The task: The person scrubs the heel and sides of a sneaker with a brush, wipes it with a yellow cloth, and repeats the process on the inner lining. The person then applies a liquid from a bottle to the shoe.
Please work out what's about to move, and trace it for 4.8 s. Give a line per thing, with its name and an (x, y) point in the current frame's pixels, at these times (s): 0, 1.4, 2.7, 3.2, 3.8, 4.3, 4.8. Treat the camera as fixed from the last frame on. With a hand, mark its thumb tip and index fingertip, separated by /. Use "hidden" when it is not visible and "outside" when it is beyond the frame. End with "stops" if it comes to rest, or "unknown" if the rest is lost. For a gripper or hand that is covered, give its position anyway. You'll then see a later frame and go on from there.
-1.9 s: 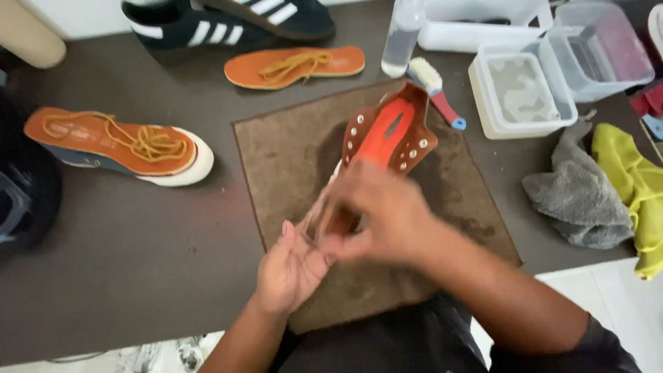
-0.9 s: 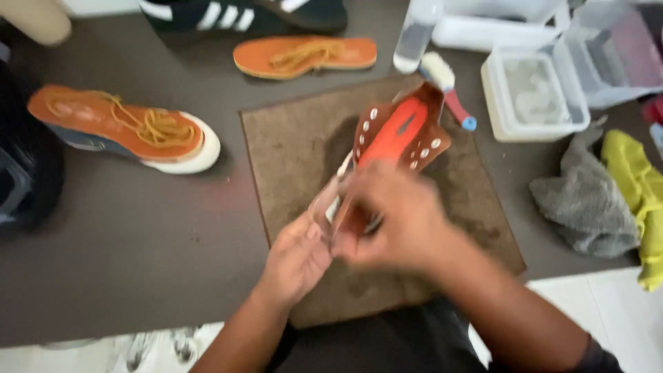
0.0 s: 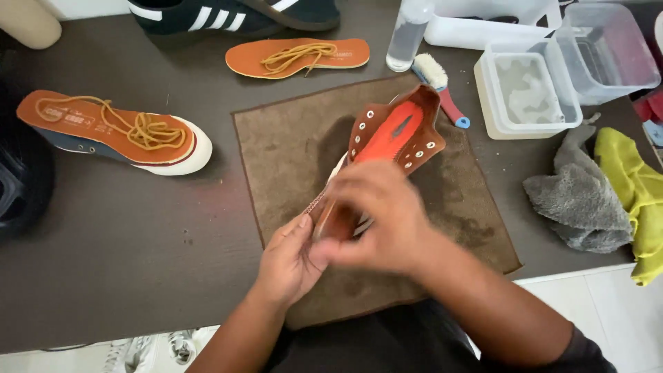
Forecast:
blue sneaker with brown lining and red insert: (381, 153) (382, 150) (404, 164) (425, 161) (453, 156) (403, 152) (385, 160)
wooden brush with dark bristles: (335, 218) (344, 196) hidden (460, 210) stops
yellow cloth: (634, 192) (634, 192) (634, 192) (634, 192) outside (332, 174) (308, 193)
left hand: (307, 218)/(336, 201) (301, 217)/(330, 200) (317, 218)/(345, 180) unknown
right hand: (312, 255)/(328, 202) (319, 228)/(326, 202) (402, 232)/(433, 200) outside outside (353, 189)/(344, 152) (320, 242)/(305, 210)

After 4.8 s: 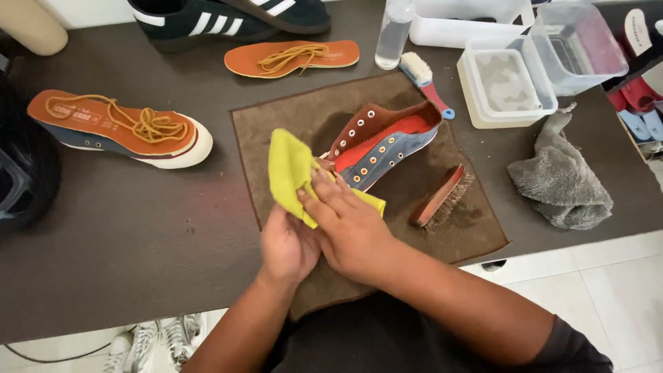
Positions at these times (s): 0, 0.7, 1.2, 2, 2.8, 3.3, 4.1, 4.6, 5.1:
blue sneaker with brown lining and red insert: (373, 150) (376, 143) (376, 150) (375, 164) (369, 168) (366, 169) (369, 152) (354, 145) (351, 154)
yellow cloth: (302, 181) (319, 167) (321, 226) (292, 211) outside (636, 163) stops
left hand: (283, 189)/(309, 171) (279, 192)/(305, 171) (262, 191)/(295, 178) (267, 195)/(296, 165) (280, 190)/(273, 160) (277, 180)/(263, 148) (355, 175)/(358, 176) (314, 141)/(317, 149) (332, 166)/(303, 192)
right hand: (314, 225)/(299, 195) (315, 197)/(310, 173) (332, 219)/(309, 200) (314, 246)/(288, 233) outside outside (429, 164)/(433, 157) (372, 213)/(370, 210) (433, 217)/(436, 180)

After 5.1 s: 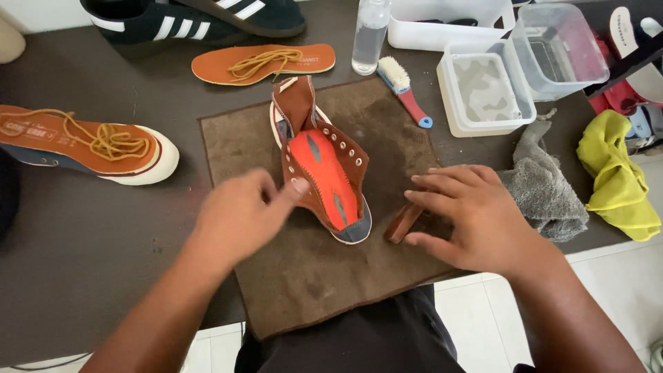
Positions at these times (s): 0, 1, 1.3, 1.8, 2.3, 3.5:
blue sneaker with brown lining and red insert: (321, 171) (290, 155) (282, 151) (271, 154) (280, 145) (297, 150)
wooden brush with dark bristles: (407, 218) (388, 168) stops
clear plastic bottle: (370, 35) (370, 35) (370, 35) (367, 29) (411, 33) (443, 133)
left hand: (300, 185)/(273, 210) (271, 176)/(253, 192) (260, 186)/(252, 188) (232, 181)/(241, 159) (241, 179)/(248, 170) (265, 191)/(266, 185)
right hand: (406, 236)/(411, 197) (402, 167)/(406, 165) (404, 122)/(412, 115) (351, 34)/(380, 14) (396, 62)/(417, 12) (444, 147)/(435, 112)

